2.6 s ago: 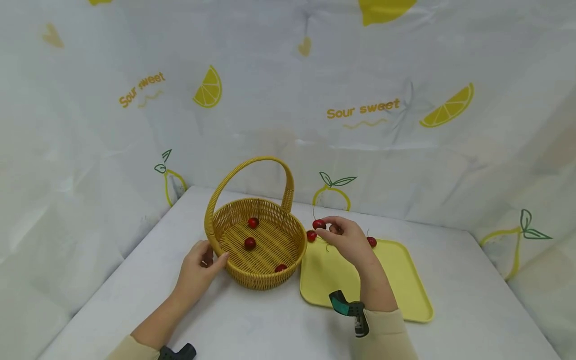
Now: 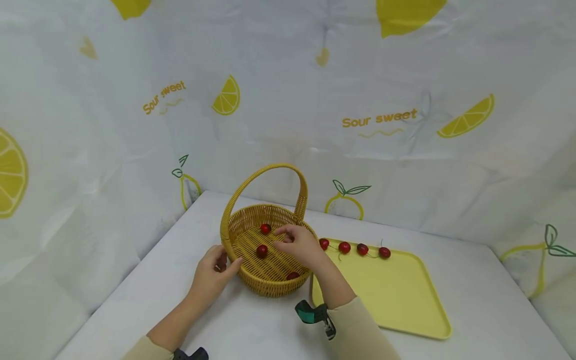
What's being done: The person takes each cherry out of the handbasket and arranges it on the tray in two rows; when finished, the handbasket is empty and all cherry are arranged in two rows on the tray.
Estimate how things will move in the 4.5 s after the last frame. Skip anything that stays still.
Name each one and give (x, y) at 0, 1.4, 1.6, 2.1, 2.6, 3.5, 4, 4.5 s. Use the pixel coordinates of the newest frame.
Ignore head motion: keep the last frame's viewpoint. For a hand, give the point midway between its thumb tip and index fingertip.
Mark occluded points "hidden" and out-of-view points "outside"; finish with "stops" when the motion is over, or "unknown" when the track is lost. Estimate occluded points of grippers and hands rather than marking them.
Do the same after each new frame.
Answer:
red cherry: (262, 251) hidden hidden (260, 241) (293, 241) (345, 254) (346, 264) (347, 263)
right hand: (279, 241) (269, 255) (269, 256) (264, 245) (299, 243) (351, 257) (352, 267) (352, 253)

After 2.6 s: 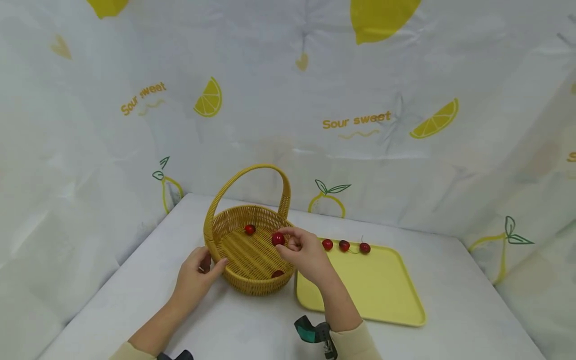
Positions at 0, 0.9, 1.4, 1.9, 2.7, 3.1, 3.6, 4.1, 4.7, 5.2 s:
red cherry: (277, 239) (328, 250) (329, 260) stops
red cherry: (277, 274) (277, 274) (277, 274) (277, 274) (277, 274) (278, 274) (260, 266) (264, 265) (277, 242) (320, 230)
right hand: (283, 241) (333, 253) (335, 263) (335, 249) (291, 256) (288, 272) (280, 270) (267, 271) (282, 246) (325, 235)

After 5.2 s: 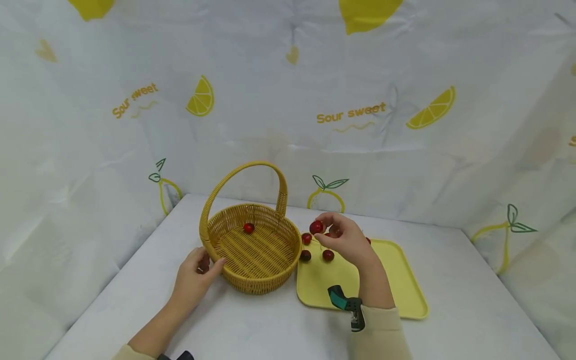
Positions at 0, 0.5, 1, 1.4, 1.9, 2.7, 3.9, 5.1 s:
red cherry: (317, 227) (341, 234) (349, 257) stops
red cherry: (248, 228) (248, 228) (248, 228) (248, 228) (248, 228) (248, 228) (249, 226) (259, 224)
right hand: (322, 231) (349, 238) (357, 260) (358, 261) (349, 245) (293, 226) (251, 227) (264, 227)

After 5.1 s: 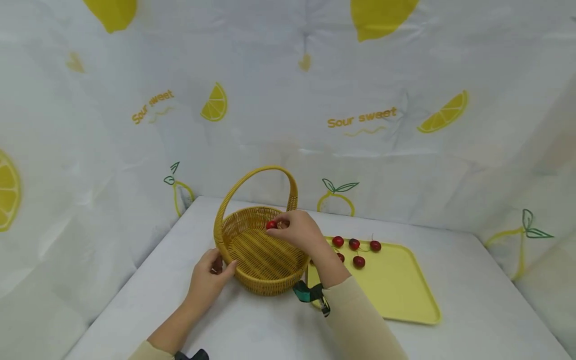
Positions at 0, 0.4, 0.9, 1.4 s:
red cherry: (271, 226) (312, 237) (369, 242) (384, 262)
right hand: (275, 229) (317, 241) (375, 247) (393, 267)

